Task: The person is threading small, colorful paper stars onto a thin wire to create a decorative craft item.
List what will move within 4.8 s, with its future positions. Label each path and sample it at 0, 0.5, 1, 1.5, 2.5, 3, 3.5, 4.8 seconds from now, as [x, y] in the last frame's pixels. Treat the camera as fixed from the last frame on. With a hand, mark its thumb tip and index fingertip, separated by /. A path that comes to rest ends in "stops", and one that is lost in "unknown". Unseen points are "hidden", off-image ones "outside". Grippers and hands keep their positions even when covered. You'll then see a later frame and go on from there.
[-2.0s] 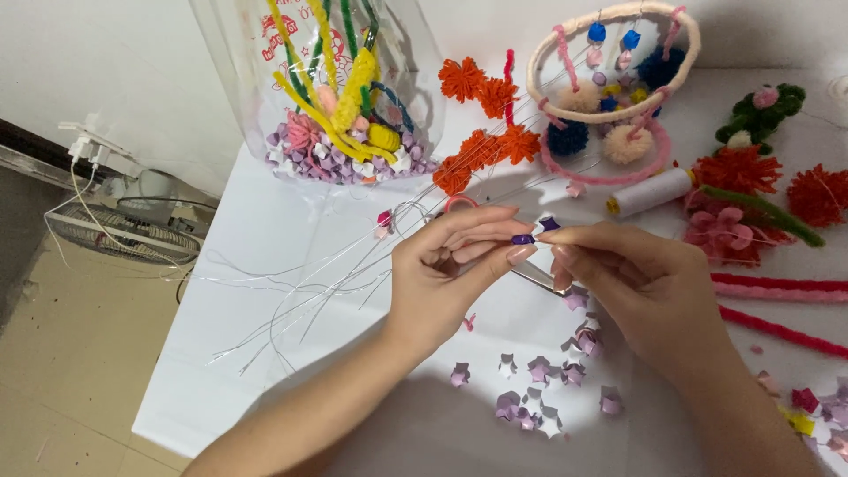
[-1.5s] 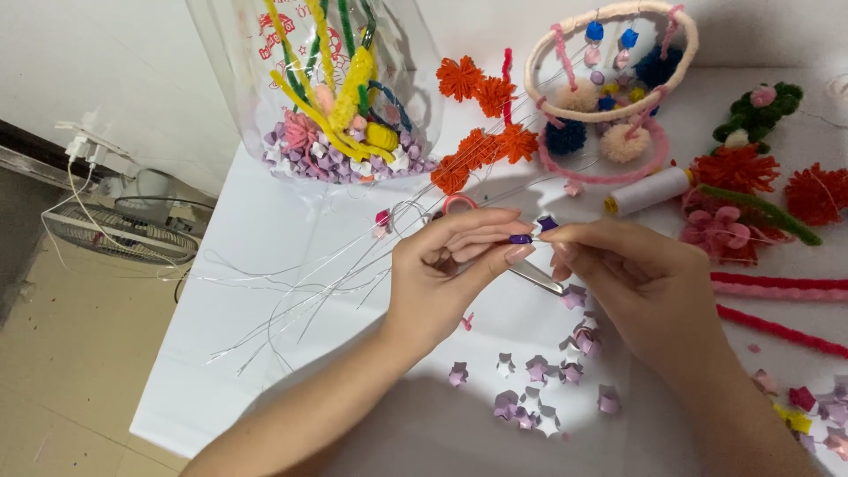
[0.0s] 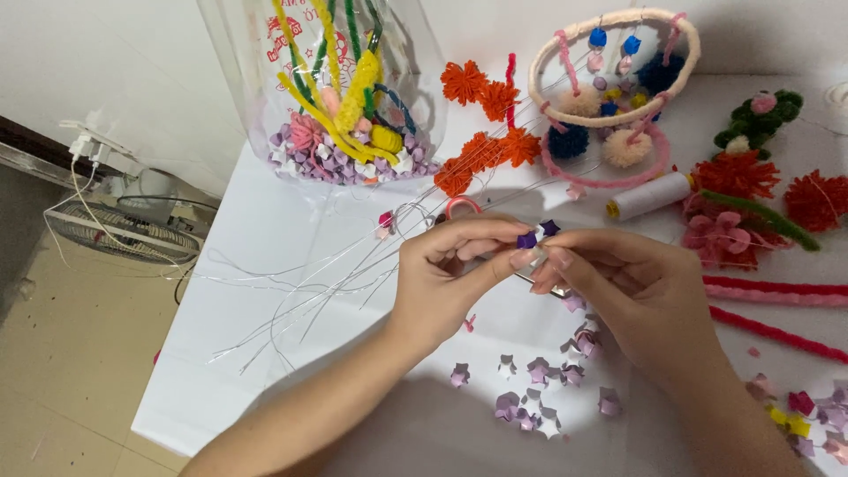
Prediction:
purple paper star: [526, 240] [528, 236] [530, 239] [528, 238] [524, 238] [526, 242] [523, 236] [489, 199]
left hand: [524, 262]/[521, 235] [523, 258]/[523, 217] [527, 258]/[535, 230] [525, 257]/[532, 229] [523, 256]/[527, 229] [525, 257]/[534, 227] [522, 251]/[525, 221] [486, 221]/[490, 196]

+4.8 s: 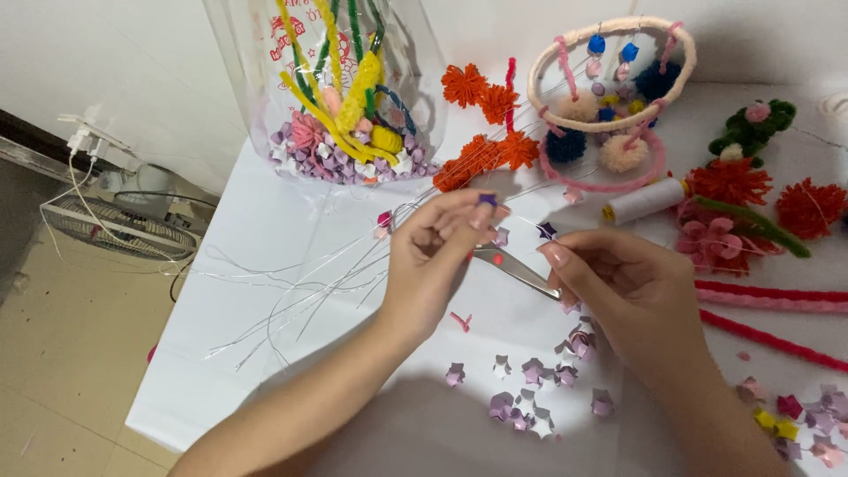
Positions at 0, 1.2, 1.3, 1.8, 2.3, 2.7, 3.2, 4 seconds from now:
purple paper star: [488, 200] [518, 234] stops
left hand: [484, 222]/[489, 197] [517, 253]/[521, 226] [522, 258]/[530, 230] [523, 254]/[533, 231] [525, 255]/[535, 233] [525, 259]/[534, 236] [525, 259]/[534, 231] [521, 252]/[528, 228]
right hand: [550, 254]/[542, 253] [554, 258]/[547, 233] [549, 258]/[540, 238] [551, 256]/[543, 246] stops

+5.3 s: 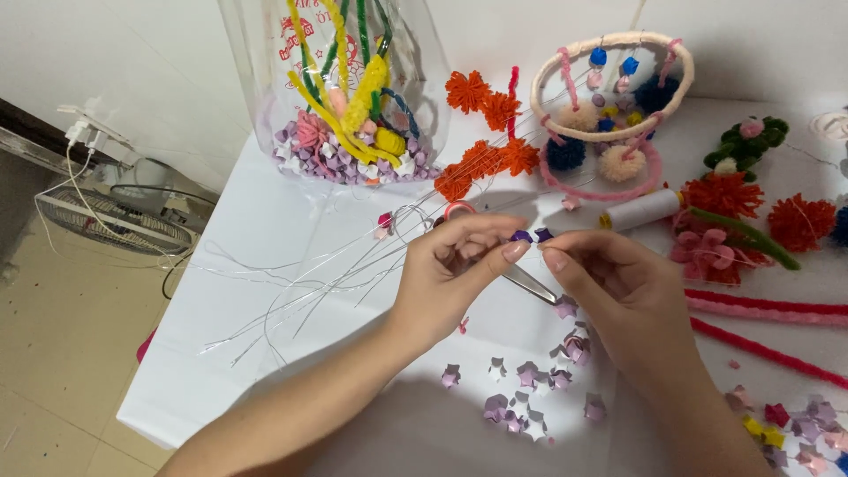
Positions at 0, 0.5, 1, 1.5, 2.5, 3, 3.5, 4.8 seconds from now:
right hand: [550, 260]/[542, 246] [551, 258]/[543, 247] [551, 258]/[544, 246] [543, 269]/[533, 266] [542, 267]/[532, 258] stops

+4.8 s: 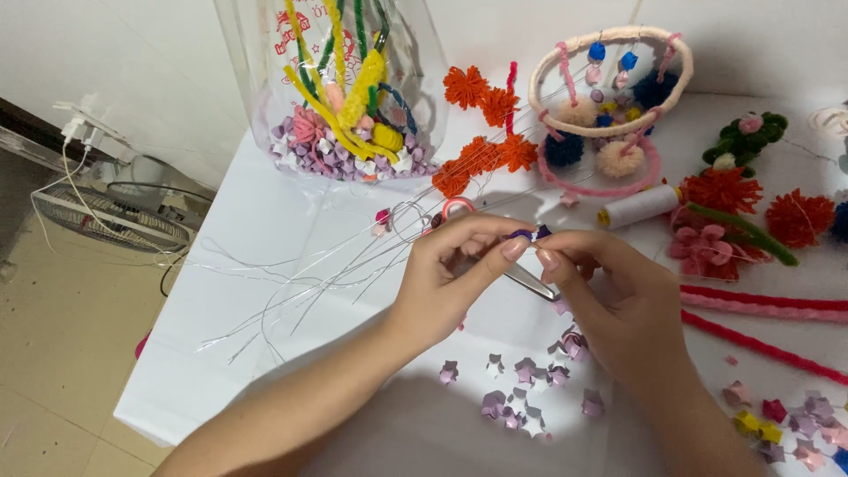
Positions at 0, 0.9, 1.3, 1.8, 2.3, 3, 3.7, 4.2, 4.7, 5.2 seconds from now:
left hand: [519, 247]/[528, 232] [525, 257]/[526, 245] [525, 259]/[532, 242] [526, 264]/[537, 246] [516, 246]/[526, 229] [522, 252]/[535, 235] [525, 255]/[538, 239] [519, 255]/[521, 237] [519, 259]/[521, 236] [516, 248]/[520, 225]

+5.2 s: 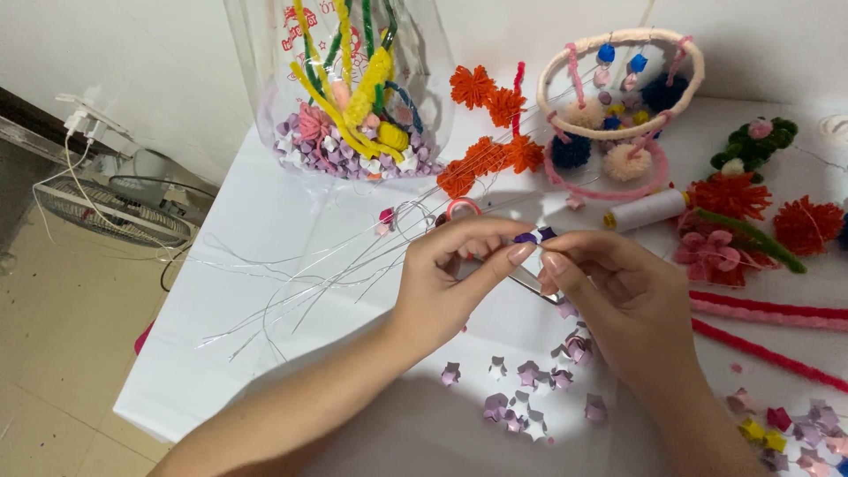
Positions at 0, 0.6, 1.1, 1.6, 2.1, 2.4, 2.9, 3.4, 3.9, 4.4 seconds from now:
thin silver wire: [541, 245] [541, 239] [549, 241] [558, 244] stops
left hand: [523, 251]/[527, 227] [516, 243]/[515, 214] [518, 243]/[530, 211] [523, 240]/[542, 222] [524, 239]/[550, 233] [524, 239]/[549, 234] [522, 239]/[547, 228] [527, 252]/[538, 227] [534, 261]/[539, 233] [534, 262]/[540, 238]
right hand: [549, 265]/[540, 249] [557, 257]/[549, 251] [562, 256]/[562, 240] [586, 242]/[575, 242] [581, 245]/[567, 245] [580, 246]/[566, 246] [578, 247]/[562, 246] [580, 247]/[567, 245] [579, 245]/[565, 242] [568, 246]/[555, 242]

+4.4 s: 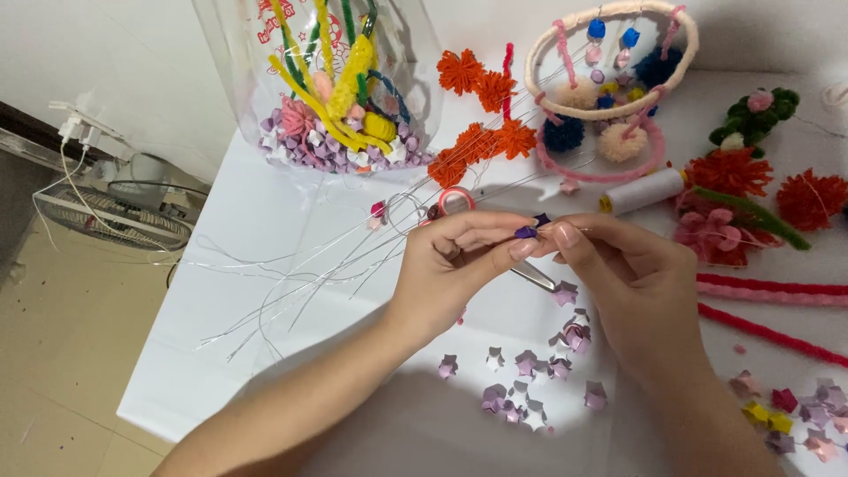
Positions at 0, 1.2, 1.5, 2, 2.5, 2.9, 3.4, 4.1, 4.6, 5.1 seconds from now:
left hand: [525, 250]/[530, 225] [527, 257]/[531, 232] [525, 259]/[529, 234] [522, 255]/[529, 231] [523, 256]/[529, 229] [522, 254]/[527, 233] [519, 249]/[523, 227] [516, 244]/[524, 220] [513, 236]/[526, 211] [520, 244]/[529, 214]

